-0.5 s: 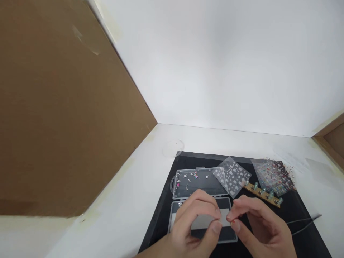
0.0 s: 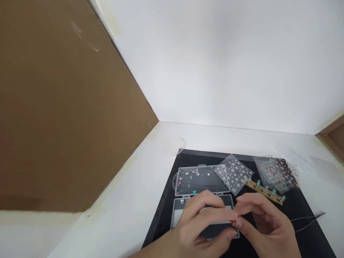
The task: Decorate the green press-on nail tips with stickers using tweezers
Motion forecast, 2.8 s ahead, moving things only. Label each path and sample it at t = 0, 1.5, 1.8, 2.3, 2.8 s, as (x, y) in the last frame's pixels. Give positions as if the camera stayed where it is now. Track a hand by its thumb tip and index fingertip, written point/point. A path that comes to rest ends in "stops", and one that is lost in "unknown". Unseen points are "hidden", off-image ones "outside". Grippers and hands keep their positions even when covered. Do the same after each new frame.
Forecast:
curved metal tweezers: (308, 221) (305, 224) (297, 221) (305, 211) (305, 210)
tiny shiny nail decoration: (235, 221) hidden hidden (285, 216) (281, 214)
left hand: (230, 229)/(235, 215) (296, 256)/(284, 246) (288, 214)/(290, 217) (283, 216)/(288, 215) (280, 215)/(283, 213)
right hand: (231, 218)/(233, 203) (310, 220)/(298, 207) (301, 222)/(289, 216) (322, 220)/(312, 208) (318, 223)/(303, 208)

